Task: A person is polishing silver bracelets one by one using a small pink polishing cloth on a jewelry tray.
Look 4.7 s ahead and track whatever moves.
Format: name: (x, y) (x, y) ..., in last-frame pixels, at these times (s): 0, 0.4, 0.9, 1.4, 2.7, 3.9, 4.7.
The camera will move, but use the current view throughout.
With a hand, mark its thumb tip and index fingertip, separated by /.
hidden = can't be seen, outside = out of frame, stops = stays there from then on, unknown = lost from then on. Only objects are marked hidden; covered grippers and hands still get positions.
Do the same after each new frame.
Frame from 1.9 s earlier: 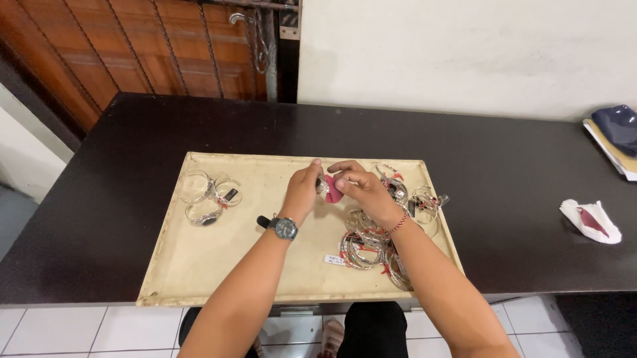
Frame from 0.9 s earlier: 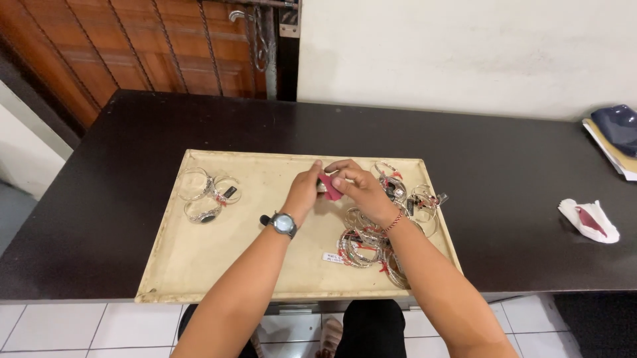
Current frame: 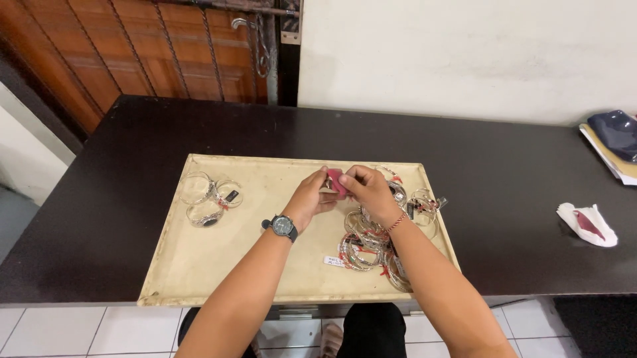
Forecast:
silver bracelet with dark stone: (327, 185) (326, 184) (328, 181) (327, 185) (333, 171) (338, 174) (330, 168)
left hand: (328, 166)/(338, 172) (324, 165)/(337, 167) (324, 162)/(338, 163) (331, 170)/(333, 167) (336, 168)/(334, 162) (351, 179)/(338, 157) (342, 171)/(326, 156)

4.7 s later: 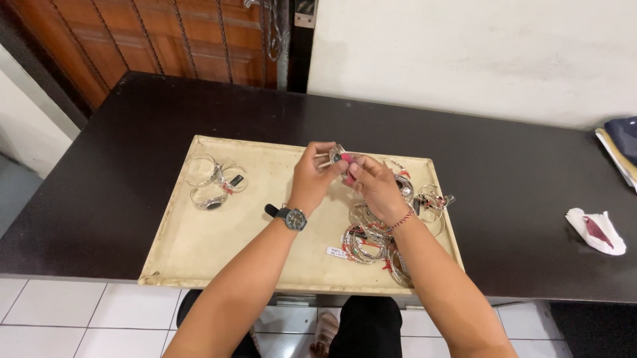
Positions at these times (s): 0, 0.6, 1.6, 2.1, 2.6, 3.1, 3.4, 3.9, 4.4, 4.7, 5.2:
silver bracelet with dark stone: (337, 158) (340, 161) (335, 164) stops
left hand: (350, 162)/(334, 146) (342, 156)/(337, 156) (338, 155)/(336, 155) (343, 161)/(325, 165) (335, 164)/(339, 163) (327, 154)/(330, 151) (327, 153)/(330, 151) (326, 151)/(331, 151) (329, 153)/(334, 150) (335, 165)/(334, 156) (334, 161)/(332, 156)
right hand: (348, 163)/(353, 168) (345, 170)/(346, 174) (341, 173)/(348, 178) (343, 176)/(352, 170) (344, 172)/(352, 165) (346, 172)/(351, 167) (347, 171)/(354, 171) (351, 167)/(345, 172) (347, 167)/(351, 169) (351, 164)/(364, 164) (347, 168)/(351, 181)

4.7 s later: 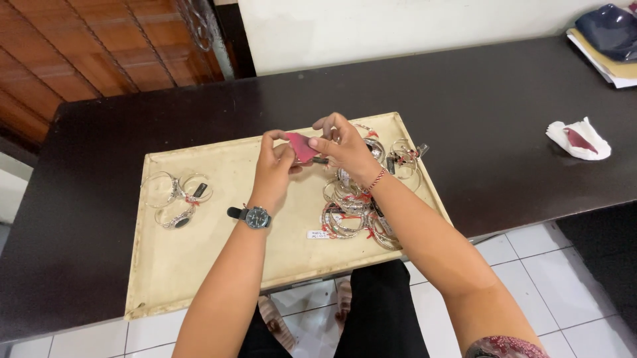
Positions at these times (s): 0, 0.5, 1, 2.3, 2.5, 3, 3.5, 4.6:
small pink polishing cloth: (302, 147) (303, 151) (304, 150) (309, 145) (306, 150) (306, 146) (308, 143) (313, 137)
silver bracelet with dark stone: (294, 154) (294, 150) (294, 148) (298, 144) (295, 145) (295, 141) (297, 142) (303, 147)
right hand: (310, 140)/(324, 136) (306, 146)/(315, 158) (305, 145)/(312, 158) (307, 147)/(312, 152) (303, 152)/(307, 154) (307, 149)/(313, 154) (309, 148)/(314, 150) (312, 139)/(320, 150)

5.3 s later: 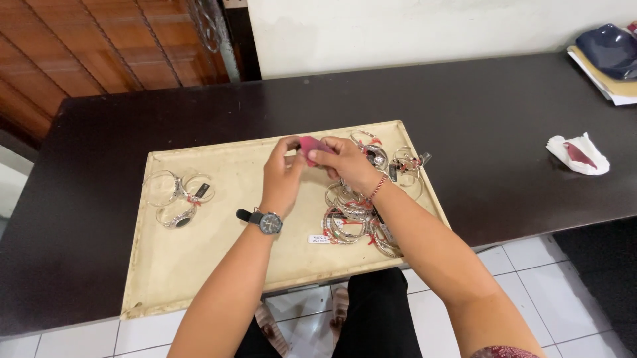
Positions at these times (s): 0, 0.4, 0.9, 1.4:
small pink polishing cloth: (314, 148) (315, 146) (320, 138) (324, 137)
right hand: (309, 153)/(315, 158) (309, 149)/(310, 150) (315, 144)/(316, 145) (317, 143)/(316, 142)

